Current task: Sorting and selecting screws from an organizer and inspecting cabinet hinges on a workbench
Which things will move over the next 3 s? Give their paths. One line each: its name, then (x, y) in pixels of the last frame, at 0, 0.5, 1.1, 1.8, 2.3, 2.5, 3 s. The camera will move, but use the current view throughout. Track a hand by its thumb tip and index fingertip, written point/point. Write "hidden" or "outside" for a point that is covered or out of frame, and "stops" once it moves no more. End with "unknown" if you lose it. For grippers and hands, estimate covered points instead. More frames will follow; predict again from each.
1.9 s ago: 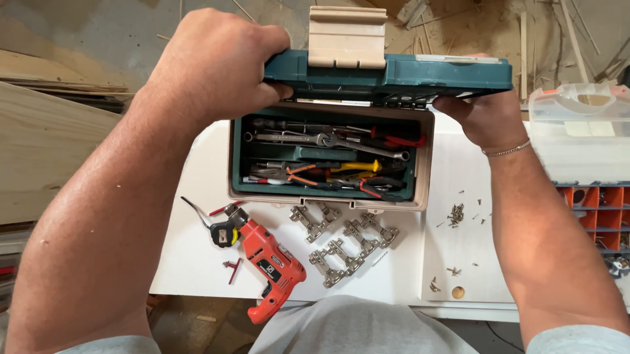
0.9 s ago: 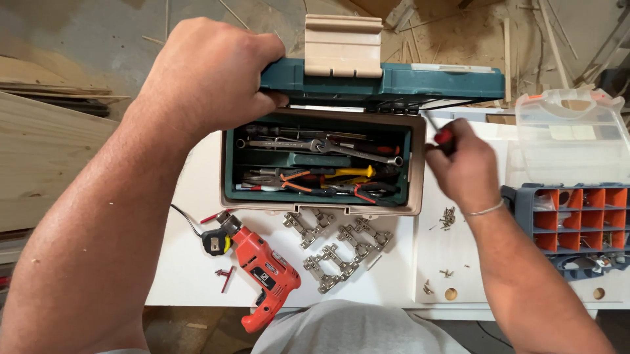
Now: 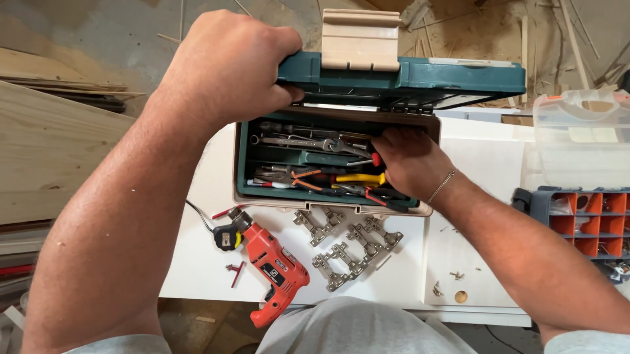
teal toolbox lid: (399, 81) (398, 83) (401, 80) (408, 76) (404, 76) (402, 73) (407, 70)
red and black screwdriver: (375, 159) (377, 158) (482, 157) (372, 152) (370, 143) (368, 142) (366, 138)
left hand: (289, 93)/(267, 66) (287, 95)/(268, 68) (287, 94)/(268, 66) (293, 86)/(277, 58) (294, 87)/(283, 56) (283, 80)/(280, 59) (285, 79)/(281, 56)
right hand: (382, 159)/(378, 150) (386, 155)/(382, 153) (470, 171)/(475, 161) (384, 157)/(381, 153) (375, 153)/(377, 145) (377, 146)/(376, 133) (292, 158)/(285, 146)

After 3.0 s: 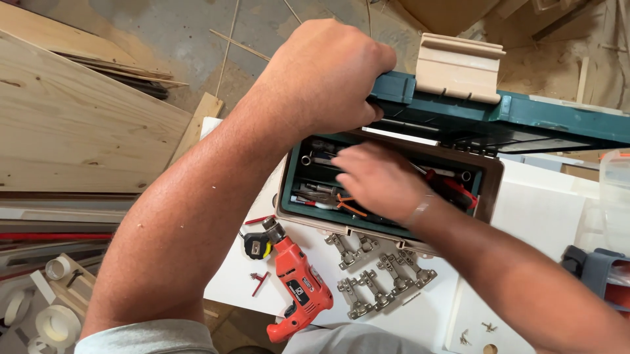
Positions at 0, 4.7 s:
teal toolbox lid: (500, 118) (484, 120)
green tool tray: (382, 189) (418, 279)
left hand: (361, 106)/(362, 83) (361, 116)/(348, 92)
right hand: (343, 180)/(336, 165) (401, 288)/(398, 267)

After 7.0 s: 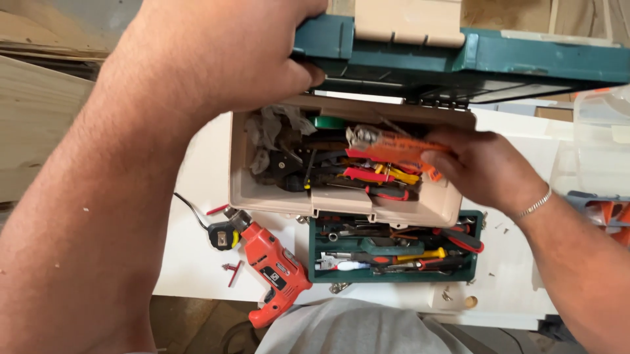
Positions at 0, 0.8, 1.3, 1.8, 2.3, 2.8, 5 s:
teal toolbox lid: (461, 61) (464, 58) (452, 64) (448, 60) (442, 60) (448, 61) hidden
orange packet: (396, 148) (345, 190) (351, 188) stops
red-handled rivet gun: (345, 165) (345, 165) (347, 166) (305, 204) (292, 206) (291, 215) (291, 215)
black and orange handled tool: (360, 138) (360, 138) (349, 148) (316, 175) (307, 179) (298, 188) (298, 188)
left hand: (301, 75)/(294, 31) (294, 59)/(291, 27) (297, 67)/(288, 33) (303, 67)/(284, 38) (302, 68)/(281, 39) (301, 68)/(286, 42) unknown
right hand: (430, 155)/(428, 149) (368, 196)/(360, 188) (372, 177)/(378, 149) (316, 265)/(312, 206) (306, 265)/(293, 224) (356, 198)/(343, 188) (418, 152)/(404, 140)

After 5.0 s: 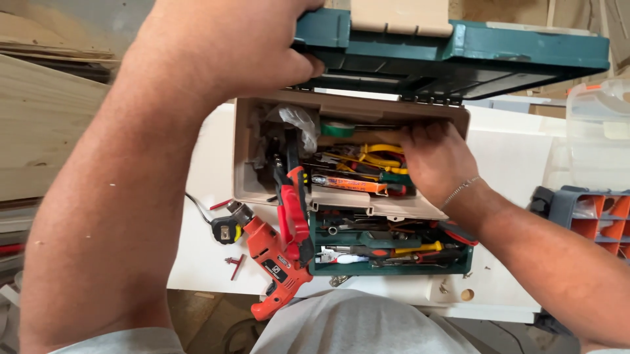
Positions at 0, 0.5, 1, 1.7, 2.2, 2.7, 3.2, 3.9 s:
teal toolbox lid: hidden (439, 62) (432, 60) (441, 61) (447, 61) (443, 60) (439, 63) (399, 64)
red-handled rivet gun: (287, 202) (287, 202) (287, 202) (287, 202) (287, 202) (330, 161) (281, 177) (281, 177)
black and orange handled tool: (297, 183) (297, 183) (297, 183) (365, 144) (345, 145) stops
small clear plastic bag: (295, 123) (295, 123) (295, 123) (295, 123) (295, 123) (295, 123) (286, 141) hidden
right hand: (414, 148)/(400, 137) (316, 180)/(275, 161) (323, 172)/(305, 157) (366, 156)/(352, 135) (302, 195)/(298, 168) (361, 167)/(343, 151) (294, 166)/(284, 136) (293, 134)/(302, 146)

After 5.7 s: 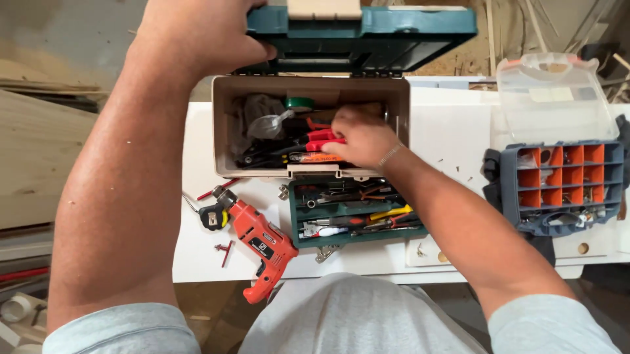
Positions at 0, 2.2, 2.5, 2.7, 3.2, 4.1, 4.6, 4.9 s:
teal toolbox lid: (359, 37) hidden (379, 28) (373, 36) (369, 36) (310, 102) (302, 119) (302, 126)
green tool tray: (356, 209) (370, 217) (376, 238) (351, 195) (320, 126) hidden hidden hidden
right hand: (325, 149)/(342, 140) (369, 222)/(359, 211) (371, 244)/(359, 229) (344, 197)/(324, 183) (307, 129)/(294, 117) (365, 179)/(355, 184) (407, 232)/(404, 236) (628, 216)/(620, 217)

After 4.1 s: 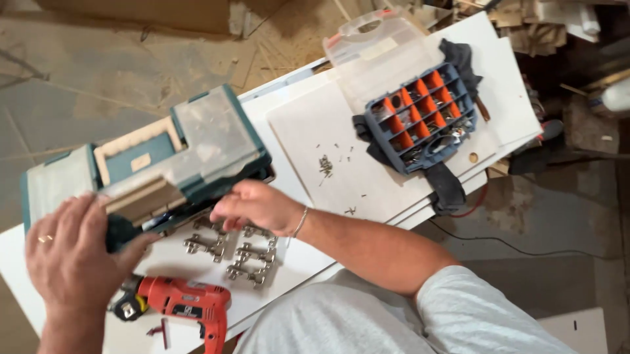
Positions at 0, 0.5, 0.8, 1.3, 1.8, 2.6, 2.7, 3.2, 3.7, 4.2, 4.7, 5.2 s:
teal toolbox lid: (146, 162) (152, 180) (157, 185) stops
amber-handled screwdriver: (481, 108) (481, 108) (481, 108) (488, 106) (534, 86) (434, 97) (440, 95) (443, 109) (422, 127) (414, 129) (419, 134) (426, 110)
left hand: (157, 233)/(100, 201) (173, 237)/(177, 232) (265, 270)/(265, 258) (355, 242)/(346, 239) (406, 234)/(408, 239) (389, 175)/(389, 177) (386, 158)/(384, 157) (392, 135)/(400, 143) (351, 167)/(364, 172) (315, 174)/(341, 154) (348, 166)/(353, 179) (359, 156)/(355, 163)
right hand: (218, 208)/(217, 216) (283, 235)/(288, 238) (475, 120)/(472, 124) (489, 116)/(495, 120) (551, 59)/(549, 68) (443, 88)/(437, 88) (453, 82)/(446, 84) (462, 92)/(450, 95) (440, 109)/(430, 111) (430, 104)/(418, 116) (436, 113)/(426, 120) (424, 113)/(424, 103)

